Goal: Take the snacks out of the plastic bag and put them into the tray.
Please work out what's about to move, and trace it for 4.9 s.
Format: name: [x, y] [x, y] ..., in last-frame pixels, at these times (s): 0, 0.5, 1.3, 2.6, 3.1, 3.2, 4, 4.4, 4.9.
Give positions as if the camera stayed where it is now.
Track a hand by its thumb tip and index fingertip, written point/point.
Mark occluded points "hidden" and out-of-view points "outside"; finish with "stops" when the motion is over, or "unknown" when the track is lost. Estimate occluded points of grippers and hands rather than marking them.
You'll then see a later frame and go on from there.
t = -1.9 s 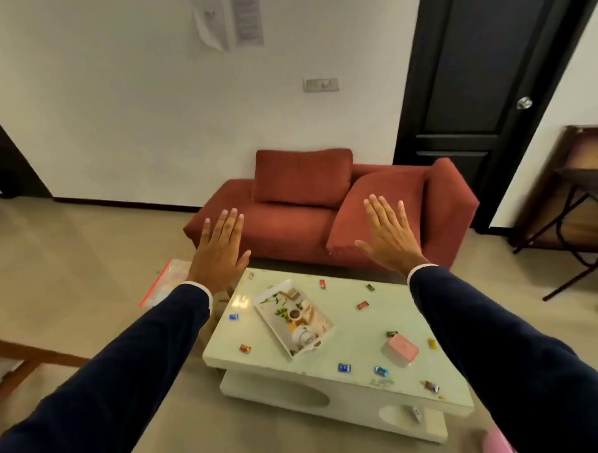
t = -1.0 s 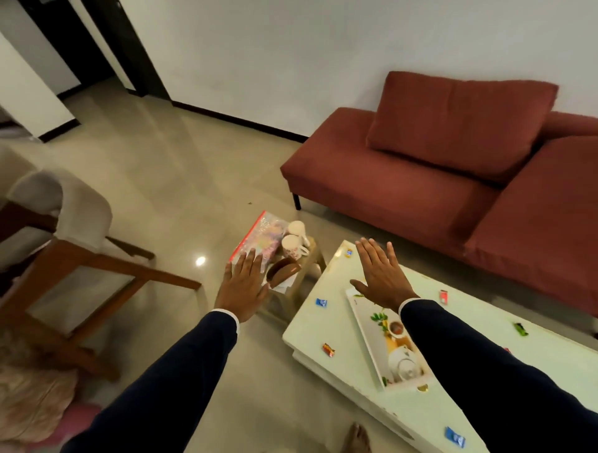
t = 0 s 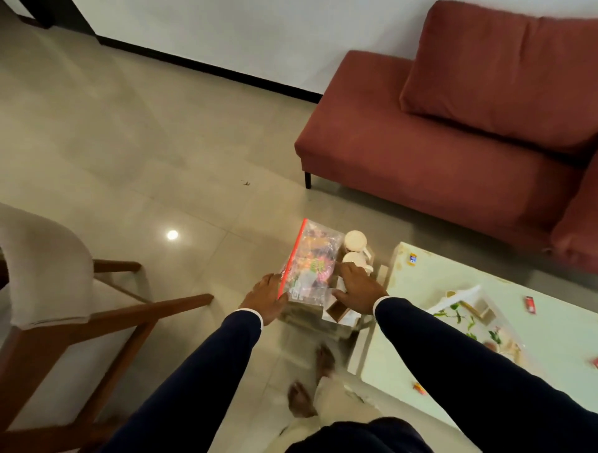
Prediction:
clear zip bag with red seal: [310, 262] [313, 262] [310, 274] [465, 355] [572, 448] outside outside outside outside
maroon and yellow aloo bhujia packet: [318, 243] [315, 229] [302, 233] hidden hidden hidden hidden hidden hidden
left hand: [286, 294]/[281, 277] [289, 269]/[287, 259] [289, 255]/[284, 251] [468, 378]/[472, 388] outside outside outside outside outside
right hand: [333, 291]/[337, 265] [319, 274]/[331, 265] [304, 255]/[317, 258] [509, 425]/[535, 404] outside outside outside outside outside

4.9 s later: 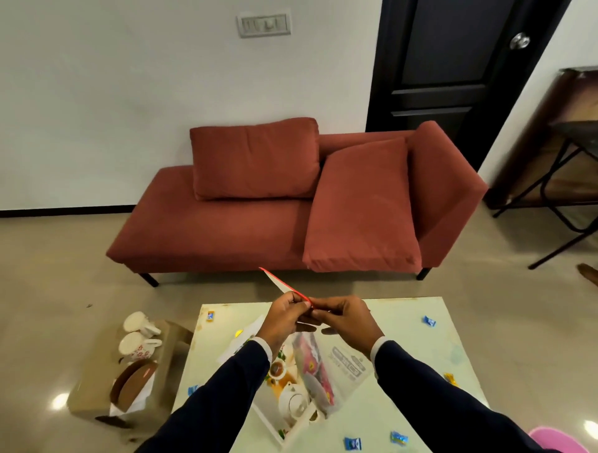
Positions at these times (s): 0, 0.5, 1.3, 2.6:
clear zip bag with red seal: [325, 355] [330, 354] [322, 355] [288, 318]
left hand: [306, 303]/[311, 306] [307, 301]/[310, 304] [301, 296]/[300, 305] [226, 288]/[235, 287]
right hand: [315, 312]/[307, 301] [314, 301]/[308, 303] [301, 302]/[305, 304] [276, 273]/[265, 275]

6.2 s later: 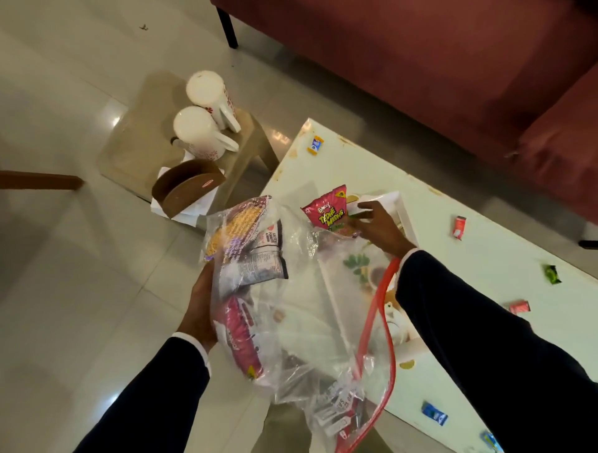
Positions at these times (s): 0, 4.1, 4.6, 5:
clear zip bag with red seal: [294, 313] hidden outside outside
dark salted peanuts packet: [257, 260] hidden outside outside
maroon and yellow aloo bhujia packet: [237, 229] hidden outside outside

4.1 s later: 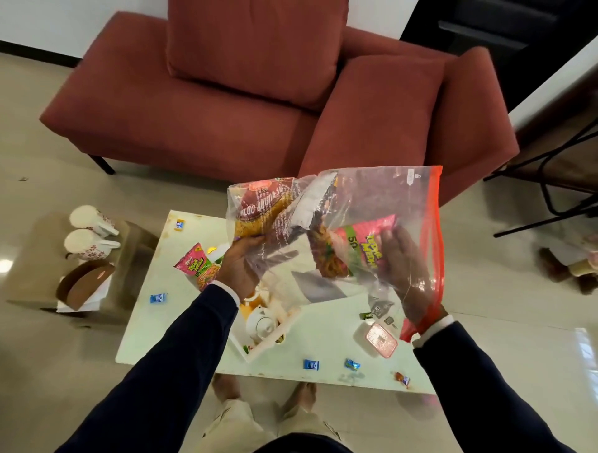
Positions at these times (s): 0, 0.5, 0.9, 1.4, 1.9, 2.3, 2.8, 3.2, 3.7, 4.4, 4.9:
clear zip bag with red seal: hidden [326, 225] [327, 232] [329, 242] [281, 221] [210, 226] [128, 273] [138, 292] [159, 300] [212, 276] [308, 288]
pink Tedhe Medhe snack packet: hidden [388, 214] [365, 218] [335, 222] [321, 211] [279, 209] [247, 233] [233, 246] [225, 248] stops
dark salted peanuts packet: hidden [301, 234] [301, 253] [301, 277] [268, 253] [198, 267] [113, 306] [125, 326] [143, 323] [194, 302] [285, 308]
maroon and yellow aloo bhujia packet: hidden [242, 207] [251, 216] [262, 227] [216, 221] [135, 223] [58, 281] [78, 298] [107, 292] [155, 261] [251, 236]

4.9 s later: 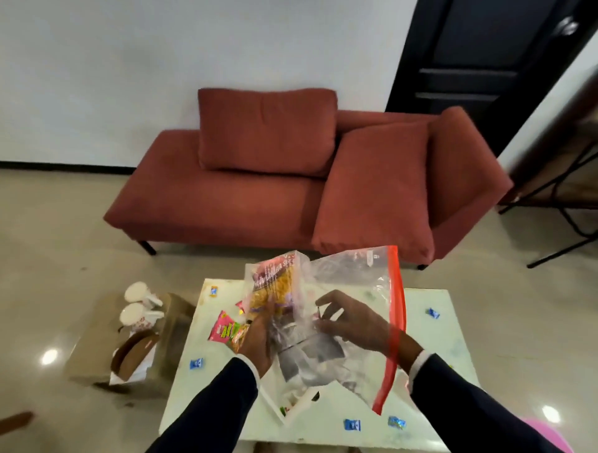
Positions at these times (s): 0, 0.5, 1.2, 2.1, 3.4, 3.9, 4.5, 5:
clear zip bag with red seal: [325, 322] [317, 308] [232, 322] [165, 400] [298, 339] [298, 332] [298, 322] [286, 349]
dark salted peanuts packet: [308, 344] [342, 306] [346, 301] [250, 334] hidden hidden hidden hidden
maroon and yellow aloo bhujia packet: [274, 283] [260, 276] [169, 328] [116, 408] [242, 302] [282, 307] [338, 314] [311, 312]
left hand: [280, 294]/[292, 296] [265, 286]/[276, 288] [178, 329]/[201, 326] [118, 411]/[130, 403] [243, 311]/[253, 312] unknown
right hand: [314, 320]/[317, 308] [355, 304]/[352, 300] [361, 331]/[346, 299] [249, 334]/[248, 326] [336, 323]/[324, 316] unknown

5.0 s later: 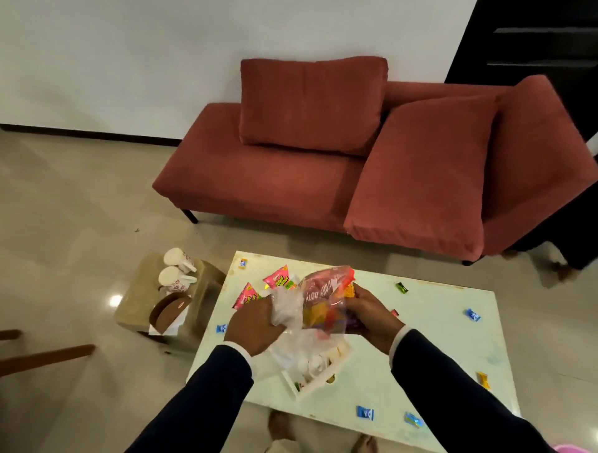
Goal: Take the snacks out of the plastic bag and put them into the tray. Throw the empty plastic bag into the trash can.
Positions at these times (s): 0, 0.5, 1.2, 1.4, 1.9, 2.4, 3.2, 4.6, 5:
clear zip bag with red seal: [297, 332] [229, 352] [224, 351] [230, 355] [253, 339] [255, 334] [265, 352] outside outside
dark salted peanuts packet: hidden [259, 305] [259, 305] [259, 305] [259, 305] [263, 306] [265, 317] stops
maroon and yellow aloo bhujia packet: [327, 299] [304, 328] [292, 298] [290, 297] [287, 299] [294, 303] stops
left hand: [290, 321]/[282, 304] [221, 354]/[220, 354] [225, 341]/[222, 336] [231, 347]/[230, 337] [251, 329]/[248, 319] [252, 323]/[248, 303] [270, 319]/[285, 322] outside outside
right hand: [330, 305]/[324, 290] [297, 318]/[300, 317] [291, 299]/[291, 291] [290, 297]/[295, 284] [285, 298]/[291, 274] [266, 315]/[265, 293] [259, 357]/[280, 312] outside outside

